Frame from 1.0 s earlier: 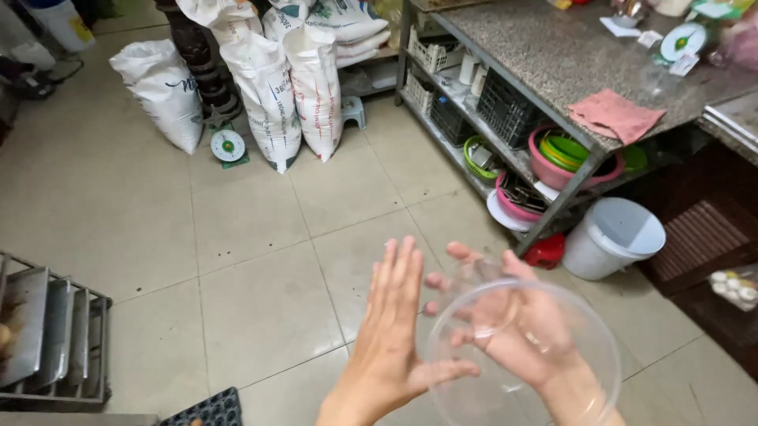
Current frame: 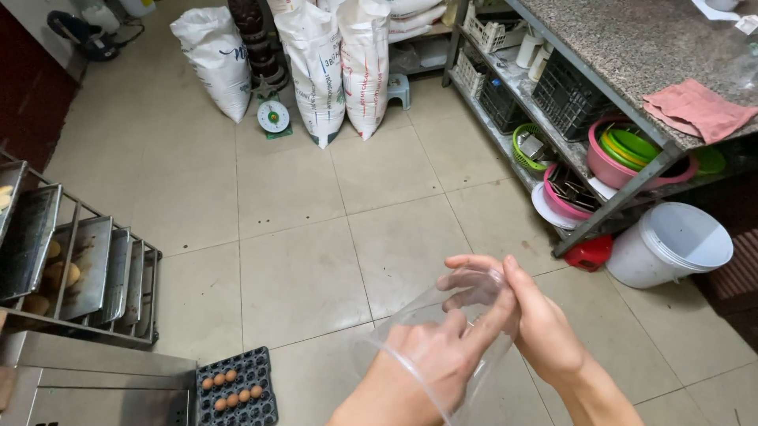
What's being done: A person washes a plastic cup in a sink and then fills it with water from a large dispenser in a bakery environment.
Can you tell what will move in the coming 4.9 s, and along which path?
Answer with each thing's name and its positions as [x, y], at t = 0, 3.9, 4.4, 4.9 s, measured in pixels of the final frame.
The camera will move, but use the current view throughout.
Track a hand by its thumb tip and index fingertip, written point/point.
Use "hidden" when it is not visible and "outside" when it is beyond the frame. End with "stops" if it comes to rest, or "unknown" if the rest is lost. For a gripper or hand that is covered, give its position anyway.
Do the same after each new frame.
clear plastic cup: [441, 343] outside [146, 126] [170, 208]
left hand: [459, 352]/[508, 292] outside unknown
right hand: [509, 256]/[447, 267] outside/[153, 4] [122, 129]/[125, 132] [137, 202]/[147, 207]

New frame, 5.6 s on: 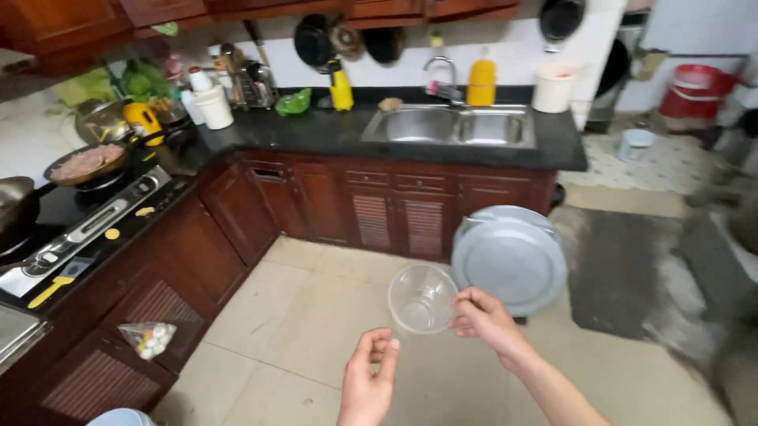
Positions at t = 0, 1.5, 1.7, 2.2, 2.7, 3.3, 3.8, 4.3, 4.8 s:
clear plastic cup: [422, 299] [394, 89] [395, 87] [420, 104] [429, 106] [417, 93] [422, 99] stops
curved chrome faucet: [443, 69] [443, 69] [443, 60] [441, 55] [428, 51] [426, 30] stops
left hand: [396, 343]/[396, 336] [384, 91]/[382, 98] [386, 90]/[381, 94] [421, 96]/[417, 100] [430, 98]/[426, 102] [412, 91]/[407, 91] [415, 96]/[413, 100] stops
right hand: [460, 302]/[455, 307] [424, 74]/[431, 72] [431, 69]/[437, 60] [437, 70]/[437, 60] [446, 77]/[441, 70] [474, 104]/[477, 105] [466, 117]/[466, 121] [464, 118]/[464, 120] [443, 113]/[442, 121]

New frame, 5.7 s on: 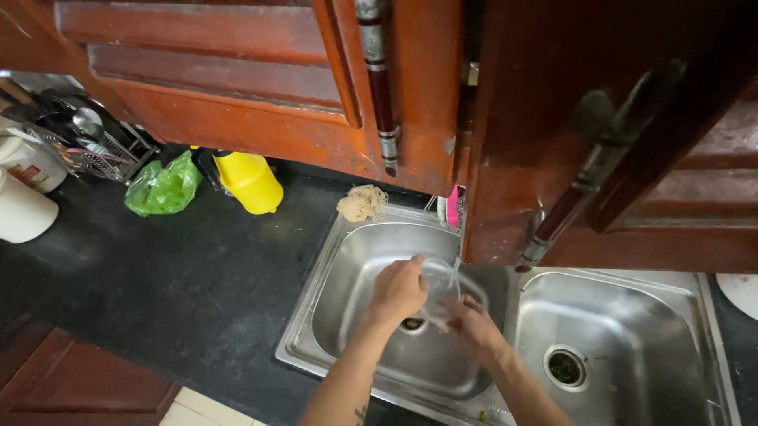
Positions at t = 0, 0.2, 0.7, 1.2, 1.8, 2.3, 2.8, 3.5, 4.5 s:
clear plastic cup: [437, 291] [437, 298] [431, 291] [436, 299] [432, 300] [433, 311] [423, 310] [431, 341] [408, 323]
left hand: [421, 279]/[414, 270] [417, 280]/[417, 262] [422, 278]/[418, 257] [423, 281]/[414, 262] [422, 291]/[412, 276] [416, 306]/[408, 300] [401, 308]/[397, 297] [332, 340]/[337, 333] [335, 380]/[346, 378]
right hand: [441, 301]/[441, 313] [442, 301]/[434, 307] [448, 302]/[438, 299] [447, 308]/[442, 308] [506, 284]/[511, 301] [522, 274]/[527, 265] [437, 346]/[444, 289] [421, 345]/[432, 327] [389, 350]/[403, 289]

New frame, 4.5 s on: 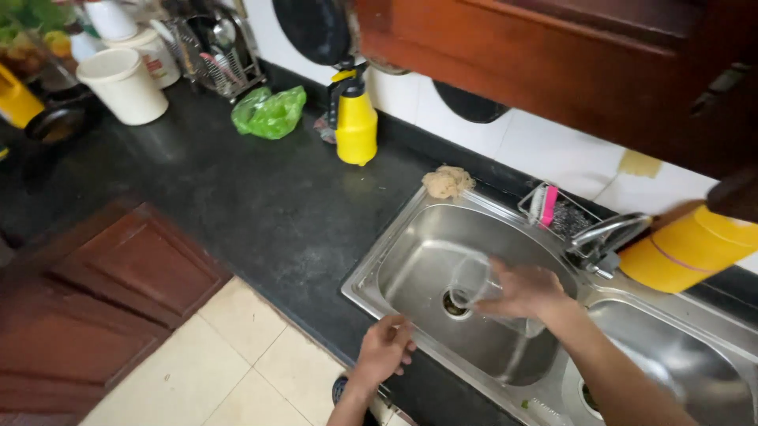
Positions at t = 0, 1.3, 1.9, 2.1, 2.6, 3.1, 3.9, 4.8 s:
clear plastic cup: [491, 293] [515, 290] [528, 291] [534, 293] [542, 284] [543, 293] [530, 278] [505, 281]
left hand: [408, 322]/[413, 325] [471, 286]/[479, 295] [484, 292]/[488, 301] [490, 297]/[493, 301] [496, 292]/[498, 298] [512, 279]/[508, 291] [478, 263]/[474, 271] [483, 280]/[477, 289]
right hand: [471, 310]/[491, 264] [597, 276]/[599, 279] [578, 297]/[576, 292] [581, 294]/[583, 291] [567, 302]/[558, 278] [563, 305]/[566, 286] [567, 273]/[546, 283] [599, 285]/[589, 284]

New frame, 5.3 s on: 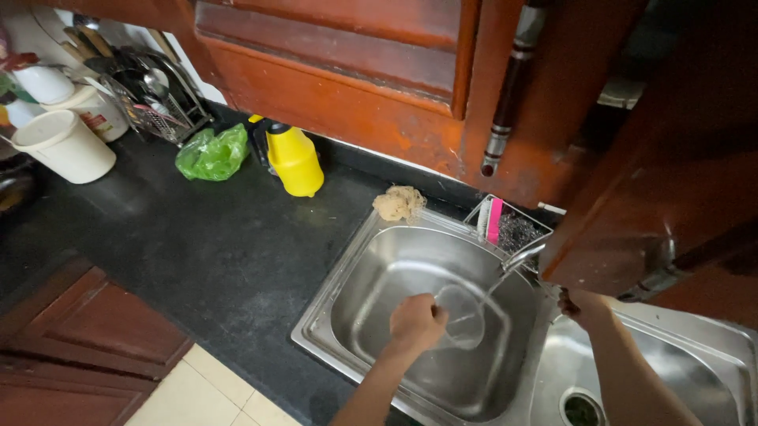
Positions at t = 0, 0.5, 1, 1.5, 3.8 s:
clear plastic cup: [456, 317] [430, 309] [424, 295] [382, 223] outside
left hand: [435, 309]/[427, 321] [403, 308]/[408, 319] [403, 296]/[400, 306] [392, 256]/[388, 272] outside
right hand: [565, 283]/[568, 284] [555, 277]/[560, 273] [556, 282]/[561, 276] [498, 308]/[499, 310] outside/[448, 392]

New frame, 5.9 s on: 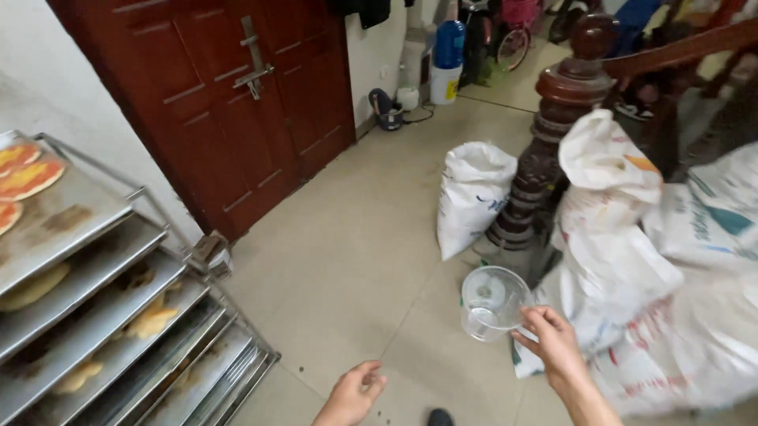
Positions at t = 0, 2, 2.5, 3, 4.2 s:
clear plastic cup: [493, 303] [491, 26] [513, 14] [513, 3] [480, 61]
left hand: [384, 377]/[379, 368] [428, 58]/[424, 65] [468, 47]/[466, 51] [466, 45]/[465, 50] [469, 58]/[466, 63]
right hand: [526, 311]/[532, 325] [497, 26]/[496, 29] [520, 13]/[519, 15] [520, 1]/[522, 3] [482, 58]/[482, 62]

